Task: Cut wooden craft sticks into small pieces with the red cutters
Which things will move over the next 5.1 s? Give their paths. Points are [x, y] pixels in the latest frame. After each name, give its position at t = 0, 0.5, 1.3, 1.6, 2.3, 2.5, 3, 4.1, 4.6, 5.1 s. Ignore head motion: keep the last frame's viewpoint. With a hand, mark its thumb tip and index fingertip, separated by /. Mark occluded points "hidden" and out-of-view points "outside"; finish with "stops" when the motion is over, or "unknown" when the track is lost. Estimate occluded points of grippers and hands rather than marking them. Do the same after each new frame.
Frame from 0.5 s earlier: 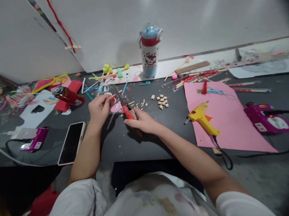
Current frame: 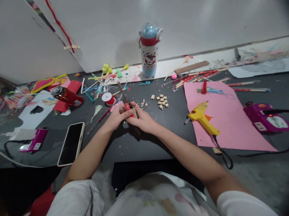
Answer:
red-handled cutters: [128, 107] [126, 107] [127, 109] [126, 109] [125, 112] [125, 112] [126, 109] [127, 108] [127, 109] [124, 112]
thin wooden craft stick: [116, 93] [114, 94] [114, 95] [113, 96] [111, 98] [112, 98] [113, 96] [115, 94] [114, 95] [113, 97]
left hand: [134, 112]/[136, 106] [133, 113]/[134, 105] [113, 99]/[114, 95] [111, 99]/[113, 96] [110, 98]/[110, 98] [110, 99]/[109, 99] [114, 97]/[116, 97] [134, 115]/[134, 106] [116, 98]/[116, 92] [111, 100]/[112, 98]
right hand: [125, 118]/[129, 109] [125, 120]/[128, 105] [124, 119]/[133, 118] [124, 121]/[132, 118] [124, 126]/[129, 117] [124, 125]/[131, 118] [124, 120]/[133, 118] [126, 120]/[129, 106] [123, 120]/[132, 118] [123, 125]/[131, 119]

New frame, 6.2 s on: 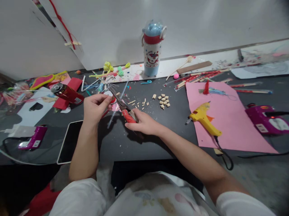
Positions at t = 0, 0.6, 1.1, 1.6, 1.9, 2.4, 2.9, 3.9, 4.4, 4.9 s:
red-handled cutters: [126, 112] [129, 106] [129, 106] [130, 107] [127, 109] [126, 111] [126, 111] [128, 106] [129, 106] [126, 110]
left hand: [112, 97]/[112, 98] [136, 113]/[134, 109] [136, 113]/[135, 109] [122, 102]/[120, 92] [115, 99]/[115, 95] [112, 98]/[114, 100] [114, 97]/[113, 103] [135, 113]/[135, 106] [129, 107]/[132, 101] [113, 98]/[114, 96]
right hand: [124, 125]/[132, 119] [127, 118]/[130, 104] [128, 118]/[129, 111] [127, 117]/[134, 115] [125, 121]/[134, 117] [125, 125]/[132, 117] [125, 123]/[133, 118] [127, 118]/[129, 105] [126, 118]/[130, 111] [125, 123]/[132, 117]

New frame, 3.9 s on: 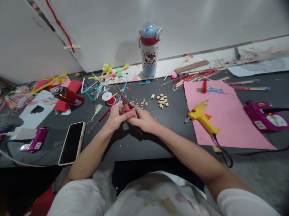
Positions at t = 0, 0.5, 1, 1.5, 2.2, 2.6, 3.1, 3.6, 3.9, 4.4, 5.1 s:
red-handled cutters: [127, 107] [128, 106] [125, 110] [125, 113] [129, 106] [127, 106] [127, 106] [128, 107] [126, 109] stops
left hand: [134, 114]/[133, 107] [128, 107]/[131, 101] [112, 99]/[113, 97] [109, 98]/[111, 100] [125, 104]/[128, 100] [134, 112]/[134, 107] [133, 113]/[133, 108] [125, 103]/[127, 97] [116, 99]/[114, 94] [111, 100]/[114, 99] [112, 98]/[112, 98]
right hand: [126, 118]/[128, 105] [125, 118]/[129, 112] [124, 123]/[131, 117] [123, 127]/[130, 118] [126, 116]/[131, 114] [126, 119]/[129, 104] [127, 119]/[129, 104] [125, 117]/[130, 112] [124, 120]/[132, 117] [123, 125]/[131, 118] [124, 122]/[132, 119]

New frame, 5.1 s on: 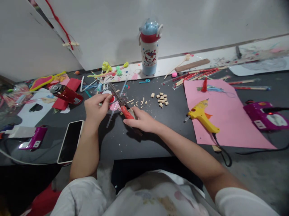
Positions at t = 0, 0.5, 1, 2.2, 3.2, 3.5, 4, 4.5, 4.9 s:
red-handled cutters: [125, 109] [127, 104] [127, 105] [125, 108] [125, 111] [125, 109] [127, 104] stops
thin wooden craft stick: [113, 95] [116, 90] [115, 91] [113, 94] [112, 95] [112, 94] [115, 92] [115, 92] [117, 90]
left hand: [111, 96]/[112, 97] [133, 109]/[135, 104] [132, 110]/[132, 107] [111, 97]/[113, 95] [109, 95]/[109, 99] [111, 94]/[111, 97] [134, 109]/[134, 104] [134, 109]/[133, 106] [121, 98]/[121, 93]
right hand: [123, 121]/[132, 117] [125, 116]/[128, 107] [125, 117]/[128, 111] [123, 120]/[131, 116] [124, 125]/[130, 116] [124, 121]/[132, 116] [126, 116]/[127, 111] [126, 117]/[126, 108] [125, 114]/[130, 112]

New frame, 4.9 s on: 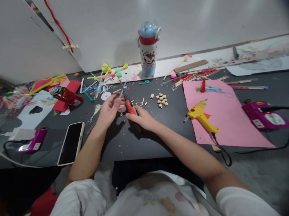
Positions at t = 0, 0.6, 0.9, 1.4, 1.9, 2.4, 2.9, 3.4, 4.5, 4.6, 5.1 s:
red-handled cutters: [129, 105] [125, 109] [124, 110] [124, 110] [124, 110] [124, 110] [125, 110] hidden [127, 106] stops
thin wooden craft stick: [117, 91] [111, 95] [112, 94] [111, 95] [111, 95] [111, 95] [112, 95] hidden [115, 93] stops
left hand: [122, 99]/[122, 94] [111, 97]/[112, 94] [109, 96]/[111, 94] [109, 95]/[110, 94] [110, 96]/[111, 94] [110, 96]/[111, 94] [110, 96]/[111, 94] [125, 105]/[127, 101] [133, 112]/[132, 103] [133, 111]/[132, 103] [114, 95]/[113, 91]
right hand: [125, 115]/[130, 113] [130, 110]/[130, 116] [129, 116]/[128, 113] [128, 116]/[128, 114] [128, 115]/[128, 113] [129, 114]/[128, 113] [123, 121]/[130, 119] unknown

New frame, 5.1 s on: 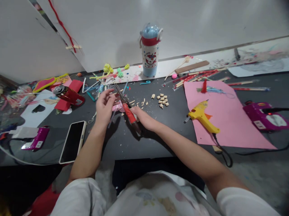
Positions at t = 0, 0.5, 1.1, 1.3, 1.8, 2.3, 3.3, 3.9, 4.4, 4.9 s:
left hand: [115, 95]/[115, 91] [114, 97]/[115, 95] [115, 97]/[116, 96] [115, 97]/[116, 95] [115, 96]/[115, 97] [116, 95]/[115, 96] [133, 110]/[132, 102] [134, 110]/[131, 100] [137, 116]/[135, 103] [137, 115]/[135, 106]
right hand: [129, 109]/[131, 116] [130, 113]/[130, 116] [127, 114]/[129, 115] [127, 114]/[130, 115] [127, 113]/[130, 117] [125, 118]/[130, 120] [125, 119]/[125, 107] [125, 121]/[124, 110] [128, 124]/[126, 115] [128, 124]/[129, 103]

